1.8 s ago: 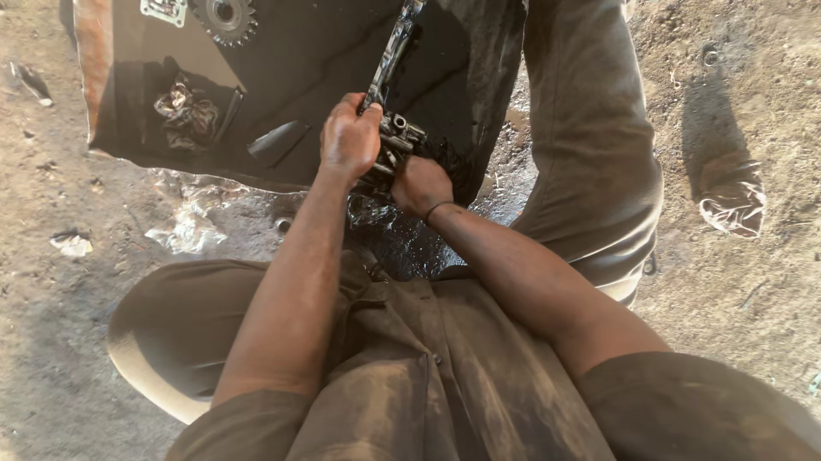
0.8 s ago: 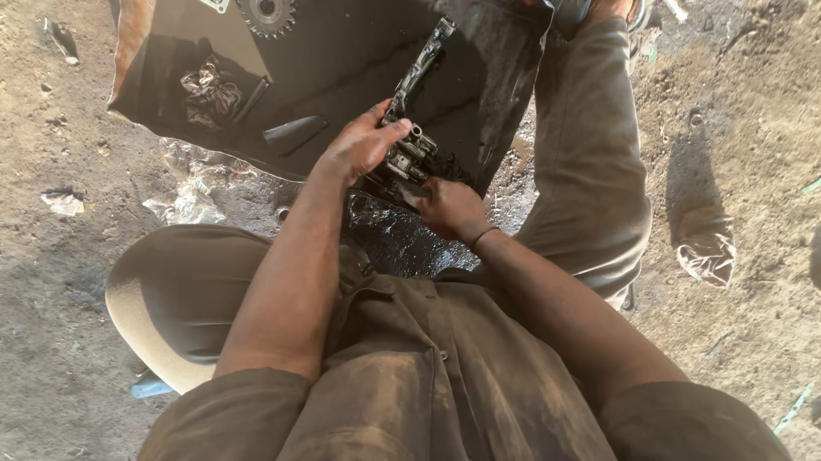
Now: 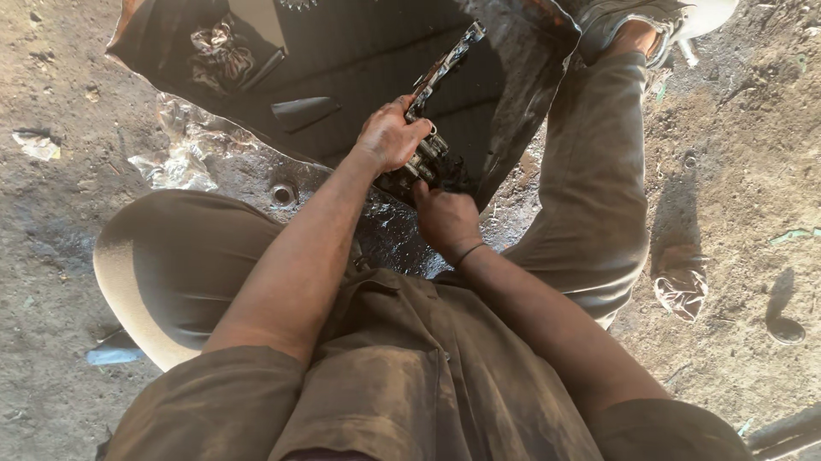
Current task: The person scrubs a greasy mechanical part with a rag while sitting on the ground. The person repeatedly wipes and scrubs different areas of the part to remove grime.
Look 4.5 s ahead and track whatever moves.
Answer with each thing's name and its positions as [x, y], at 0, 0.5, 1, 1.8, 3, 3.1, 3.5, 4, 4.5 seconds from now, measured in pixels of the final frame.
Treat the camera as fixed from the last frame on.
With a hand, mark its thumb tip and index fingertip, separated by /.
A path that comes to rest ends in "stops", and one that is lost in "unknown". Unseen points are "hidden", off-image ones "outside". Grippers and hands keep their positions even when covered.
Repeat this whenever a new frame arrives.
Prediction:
left hand: [429, 123]/[412, 96] [424, 121]/[410, 103] [425, 117]/[405, 105] [424, 114]/[402, 110] [438, 112]/[411, 99] [435, 113]/[412, 102] [436, 112]/[413, 98] [438, 112]/[415, 104] [436, 114]/[413, 105]
right hand: [425, 202]/[423, 194] [422, 204]/[422, 195] [425, 198]/[422, 189] [427, 197]/[428, 191] [434, 188]/[434, 177] [430, 186]/[433, 184] [430, 188]/[432, 184] [431, 192]/[433, 184] [442, 207]/[441, 194]

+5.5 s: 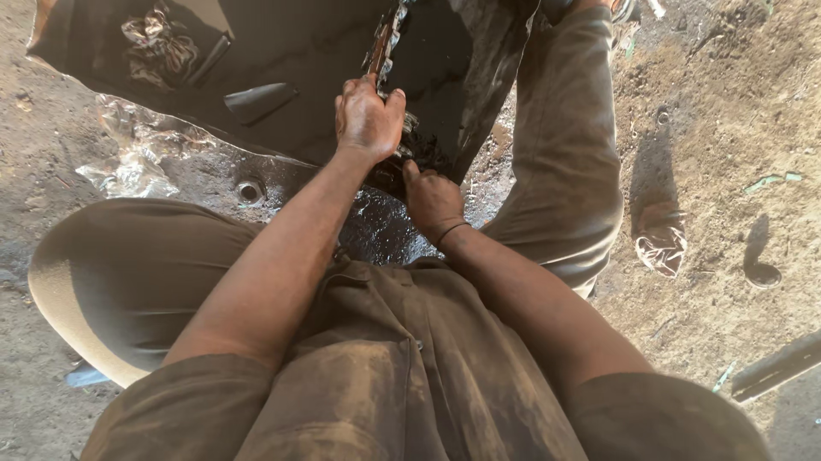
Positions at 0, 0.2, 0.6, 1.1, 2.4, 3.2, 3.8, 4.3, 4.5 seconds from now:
greasy metal engine part: [386, 102] [386, 104] [387, 103] [389, 105] [394, 112] [399, 115] [395, 105] [388, 112] [385, 113]
small metal scraper blade: [400, 166] [399, 170] [399, 167] [406, 178] [403, 186] [400, 185] [402, 174] hidden hidden
left hand: [399, 96]/[375, 82] [400, 95]/[374, 80] [401, 95]/[373, 78] [403, 95]/[377, 79] [406, 97]/[377, 78] [398, 100]/[383, 91] [395, 95]/[379, 87] [398, 106]/[380, 102] [401, 107]/[374, 89]
right hand: [416, 184]/[413, 174] [418, 186]/[413, 175] [417, 182]/[414, 175] [420, 201]/[419, 189] [408, 210]/[409, 199] [401, 198]/[400, 198] [414, 206]/[411, 194] [411, 166]/[415, 156] [411, 154]/[410, 150]

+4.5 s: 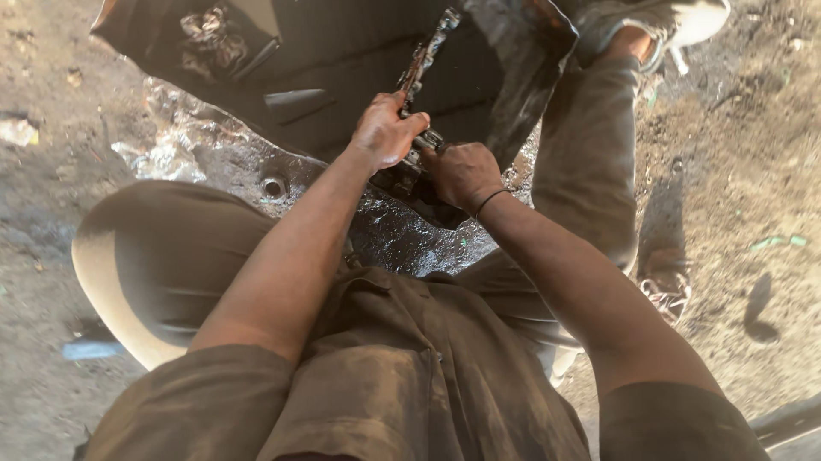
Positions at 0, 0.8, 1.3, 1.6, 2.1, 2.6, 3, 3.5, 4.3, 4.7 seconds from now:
greasy metal engine part: [410, 120] [405, 117] [407, 113] [405, 116] [404, 115] [409, 113] [397, 123] [401, 115] [440, 120] [441, 123]
small metal scraper blade: hidden hidden hidden hidden hidden hidden [438, 177] [449, 142] [442, 178] [432, 172]
left hand: [426, 116]/[403, 97] [423, 120]/[402, 95] [422, 117]/[406, 101] [423, 120]/[404, 100] [419, 111]/[400, 89] [426, 110]/[404, 84] [407, 88]/[402, 96] [411, 78]/[394, 89] [468, 128]/[446, 114] [466, 110]/[447, 101]
right hand: [432, 162]/[430, 158] [431, 160]/[425, 161] [455, 176]/[454, 176] [449, 181]/[450, 178] [408, 181]/[424, 179] [398, 175]/[403, 176] [440, 188]/[456, 182] [438, 151]/[457, 142] [442, 198]/[443, 184] [422, 201]/[442, 165]

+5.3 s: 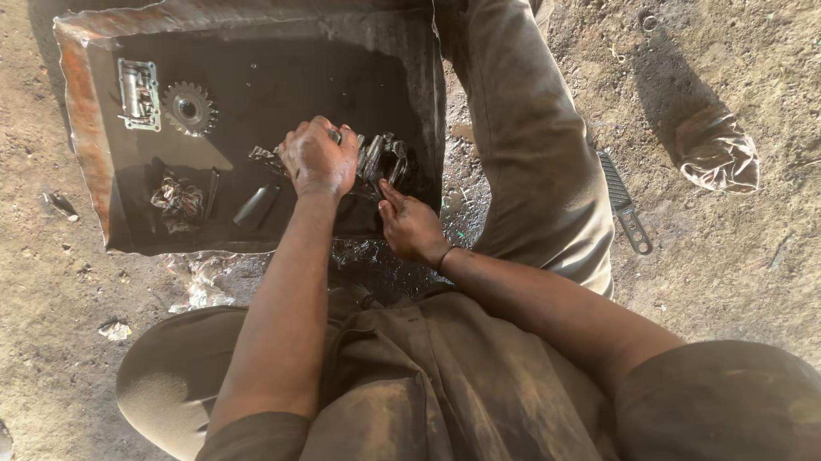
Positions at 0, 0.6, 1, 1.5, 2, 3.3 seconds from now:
small metal scraper blade: [381, 188] [377, 184] [384, 167] [379, 176] [383, 165] [376, 178]
right hand: [383, 201]/[385, 177] [380, 192]/[380, 174] [387, 182]/[389, 169] [378, 186]/[382, 170] [384, 174]/[389, 161] [374, 180]/[379, 169]

